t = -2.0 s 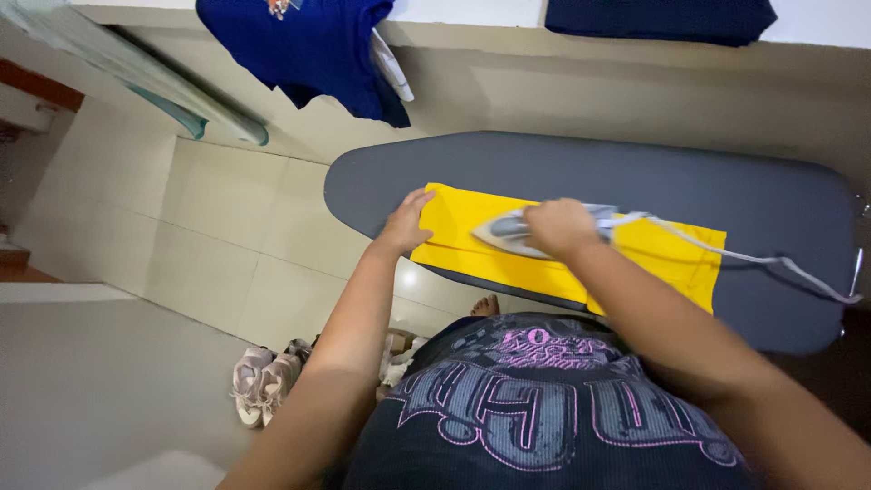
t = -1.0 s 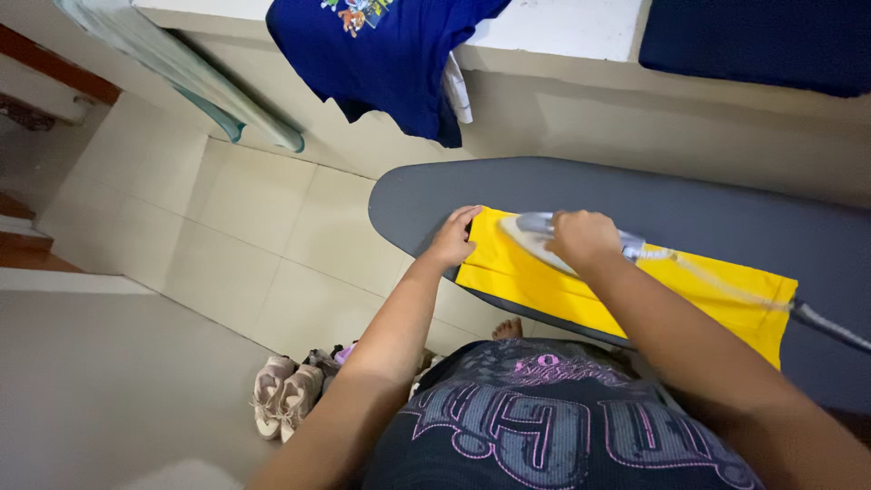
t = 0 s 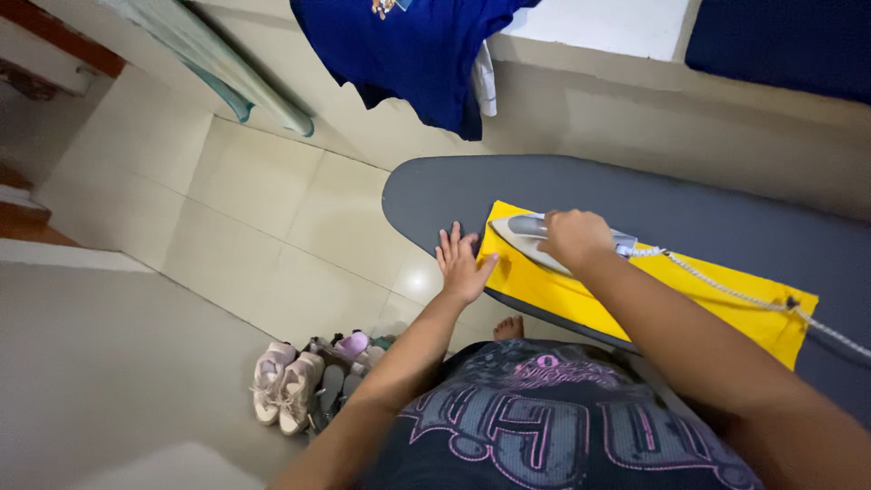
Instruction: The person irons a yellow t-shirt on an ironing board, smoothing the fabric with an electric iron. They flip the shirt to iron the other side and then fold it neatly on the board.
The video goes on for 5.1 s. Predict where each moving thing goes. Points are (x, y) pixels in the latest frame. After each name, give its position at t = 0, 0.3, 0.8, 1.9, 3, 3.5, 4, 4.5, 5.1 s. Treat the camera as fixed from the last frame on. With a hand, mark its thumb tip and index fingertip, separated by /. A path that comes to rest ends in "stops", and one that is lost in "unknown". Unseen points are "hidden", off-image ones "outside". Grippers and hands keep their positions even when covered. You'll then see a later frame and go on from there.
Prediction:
white and grey electric iron: (555, 241) (558, 244) (581, 270) (734, 332) (812, 381) outside stops
yellow t-shirt: (642, 289) (642, 289) (642, 289) (642, 289) (642, 289) (642, 289) (632, 291) (624, 294) (606, 291)
left hand: (498, 256)/(472, 235) (488, 255)/(481, 256) (486, 254)/(481, 255) (606, 286)/(604, 244) (606, 288)/(610, 245) (651, 349)/(664, 343) (658, 327)/(659, 324) (656, 332)/(661, 330) (647, 286)/(640, 269)
right hand: (540, 249)/(552, 228) (542, 250)/(556, 231) (572, 275)/(590, 256) (707, 327)/(736, 316) (777, 367)/(808, 356) (717, 343)/(740, 339) (740, 368)/(731, 348) (712, 361)/(702, 337) (724, 301)/(744, 285)

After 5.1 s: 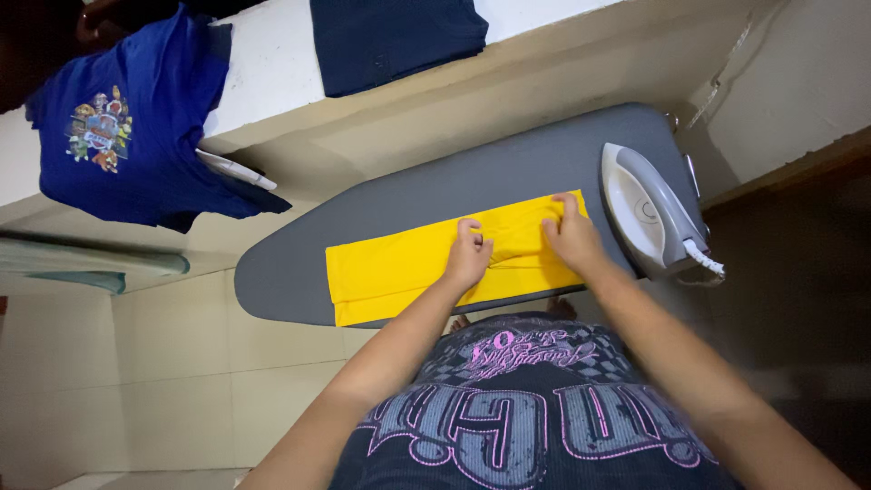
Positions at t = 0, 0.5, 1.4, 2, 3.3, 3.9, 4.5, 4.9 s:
white and grey electric iron: (651, 211) (651, 211) (551, 244) (580, 240) (641, 221) stops
yellow t-shirt: (460, 260) (458, 259) (464, 253) (464, 253) (488, 264) (490, 261) stops
left hand: (489, 239)/(479, 227) (491, 251)/(493, 231) (489, 252)/(466, 216) (490, 235)/(463, 215) (373, 272)/(350, 256) (413, 278)/(397, 226) (420, 255)/(392, 231) (469, 254)/(449, 224)
right hand: (546, 221)/(555, 200) (557, 233)/(545, 207) (528, 245)/(543, 232) (563, 237)/(587, 224) (522, 239)/(519, 219) (520, 228)/(519, 226) (537, 234)/(532, 233) (544, 232)/(534, 231)

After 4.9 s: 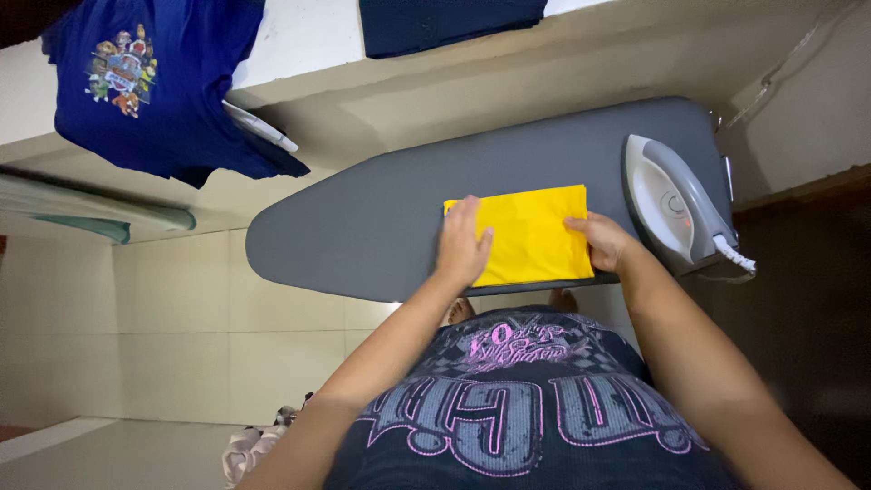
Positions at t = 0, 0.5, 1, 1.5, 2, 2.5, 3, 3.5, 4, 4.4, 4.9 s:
white and grey electric iron: (675, 204) (675, 204) (644, 201) (504, 250) (466, 254) (499, 248) (541, 242) (574, 236) (588, 236) (638, 205) (651, 206)
left hand: (489, 232)/(472, 201) (497, 251)/(476, 208) (445, 227)/(415, 204) (449, 246)/(440, 212) (460, 257)/(451, 221) (458, 254)/(451, 218) (453, 254)/(447, 218) (518, 244)/(499, 201) (511, 246)/(492, 202) (467, 236)/(463, 221) (470, 232)/(446, 201)
right hand: (566, 218)/(555, 215) (487, 253)/(485, 216) (624, 186)/(640, 152) (515, 237)/(514, 193) (480, 243)/(475, 202) (515, 240)/(504, 202) (556, 233)/(540, 192) (578, 225)/(571, 187) (590, 225)/(591, 186) (642, 185)/(634, 152) (544, 223)/(540, 242)

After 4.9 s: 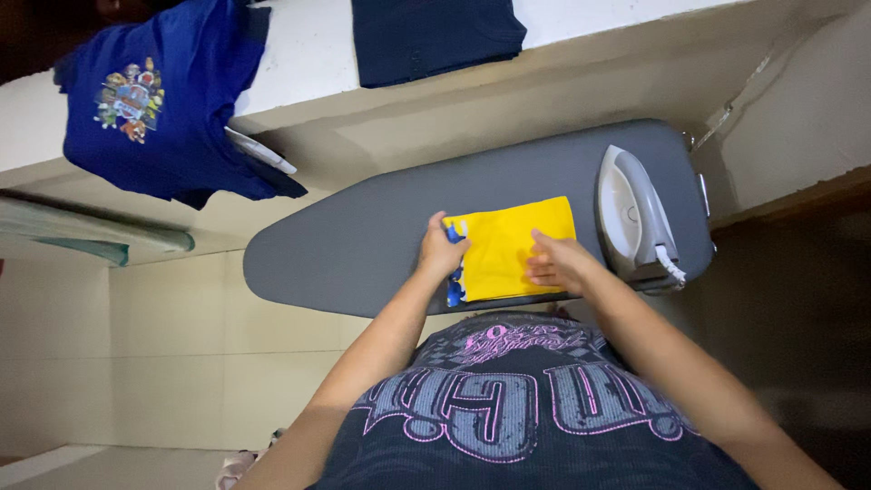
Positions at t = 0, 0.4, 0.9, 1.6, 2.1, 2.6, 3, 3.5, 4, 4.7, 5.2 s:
white and grey electric iron: (634, 218) (634, 218) (634, 218) (614, 211) (475, 226) (475, 240) (495, 228) (524, 207) (543, 210) (643, 197) (643, 197)
yellow t-shirt: (512, 250) (506, 205) (496, 212) stops
left hand: (466, 240)/(443, 211) (492, 237)/(522, 208) (457, 278)/(456, 274) (459, 256)/(458, 251) (454, 238)/(438, 205) (454, 240)/(439, 206) (454, 243)/(437, 207) (450, 240)/(434, 206) (486, 225)/(458, 190) (467, 274)/(459, 258) (451, 269)/(448, 263)
right hand: (537, 231)/(534, 250) (539, 173)/(522, 174) (563, 239)/(559, 245) (610, 199)/(634, 159) (467, 220)/(464, 183) (477, 231)/(470, 198) (498, 217)/(491, 186) (536, 195)/(523, 162) (555, 201)/(547, 167) (576, 207)/(572, 200) (559, 224)/(573, 219)

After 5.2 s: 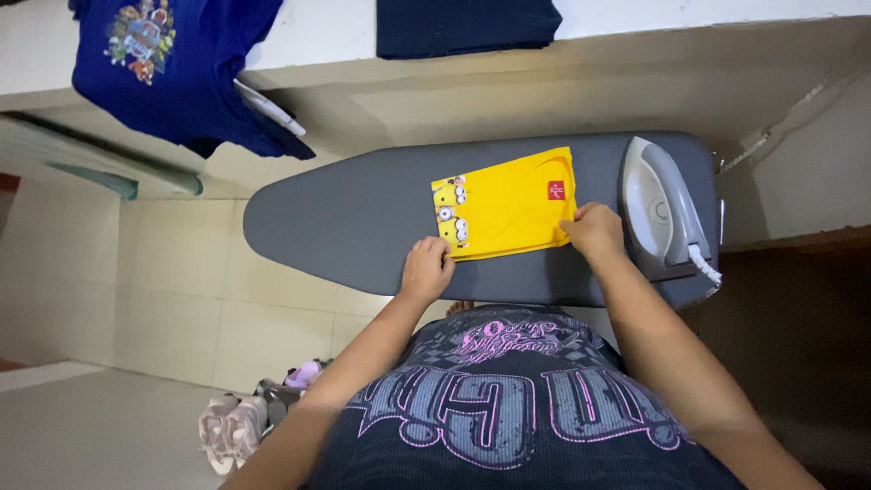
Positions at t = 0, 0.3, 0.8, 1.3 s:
left hand: (449, 258)/(446, 251) (447, 259)/(445, 252) (486, 233)/(471, 200) (451, 224)/(429, 197)
right hand: (564, 224)/(579, 220) (576, 218)/(586, 218) (515, 207)/(523, 183) (526, 196)/(544, 166)

